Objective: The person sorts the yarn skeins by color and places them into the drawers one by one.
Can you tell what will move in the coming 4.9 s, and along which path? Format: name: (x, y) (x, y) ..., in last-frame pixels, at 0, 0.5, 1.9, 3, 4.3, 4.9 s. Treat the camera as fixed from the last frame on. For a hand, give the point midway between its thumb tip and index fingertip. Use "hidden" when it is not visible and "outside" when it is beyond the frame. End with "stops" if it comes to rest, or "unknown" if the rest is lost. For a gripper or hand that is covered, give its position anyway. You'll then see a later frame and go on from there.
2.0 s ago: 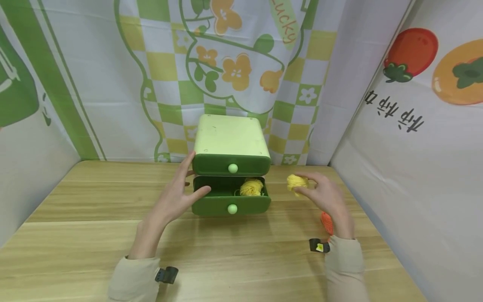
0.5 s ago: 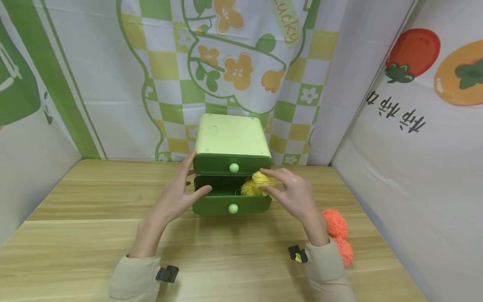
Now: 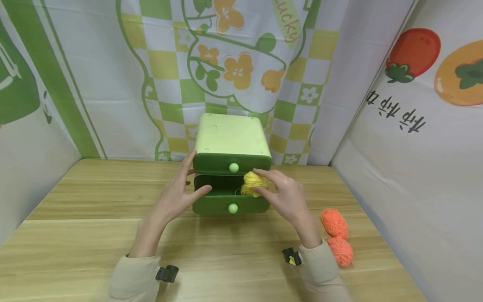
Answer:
yellow yarn skein: (254, 181) (247, 182) (225, 189) stops
right hand: (246, 180) (239, 179) (236, 182) (229, 215) (227, 209) (228, 204)

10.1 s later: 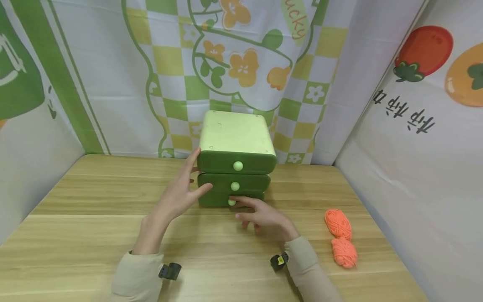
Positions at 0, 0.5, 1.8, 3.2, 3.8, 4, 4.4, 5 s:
green drawer with round knob: (232, 200) (231, 201) (232, 208) (232, 217) stops
right hand: (226, 205) (227, 206) (231, 217) (233, 233) (232, 234) (231, 235) (232, 233) (236, 218)

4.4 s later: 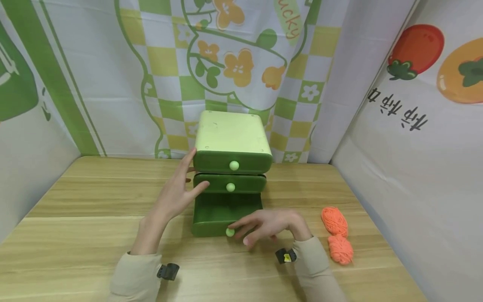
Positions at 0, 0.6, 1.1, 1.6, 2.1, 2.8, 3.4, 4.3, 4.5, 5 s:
right hand: (229, 232) (232, 217) (235, 206) (252, 195) (271, 186) (291, 182) (301, 182) (306, 188) (309, 193) (322, 213)

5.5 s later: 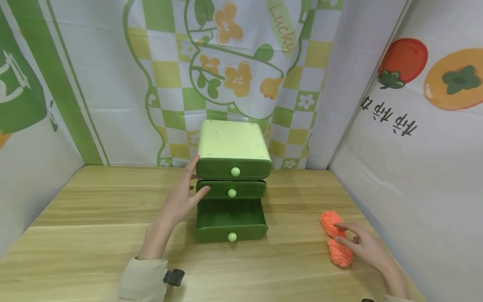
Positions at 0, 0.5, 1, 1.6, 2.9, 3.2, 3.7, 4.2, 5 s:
orange yarn skein: (340, 253) (340, 253) (337, 255) (337, 256) (329, 244) (323, 239) (311, 230) (296, 223) (273, 213)
right hand: (326, 229) (327, 236) (324, 243) (322, 247) (315, 235) (308, 232) (296, 224) (282, 217) (260, 209)

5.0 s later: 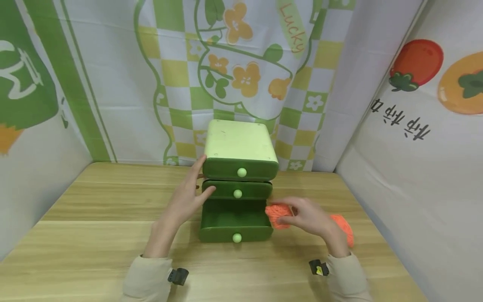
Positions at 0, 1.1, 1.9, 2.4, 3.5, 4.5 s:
orange yarn skein: (279, 216) (267, 212) (263, 213) (252, 217) stops
right hand: (265, 210) (254, 207) (251, 207) (251, 208) (266, 204) (292, 202)

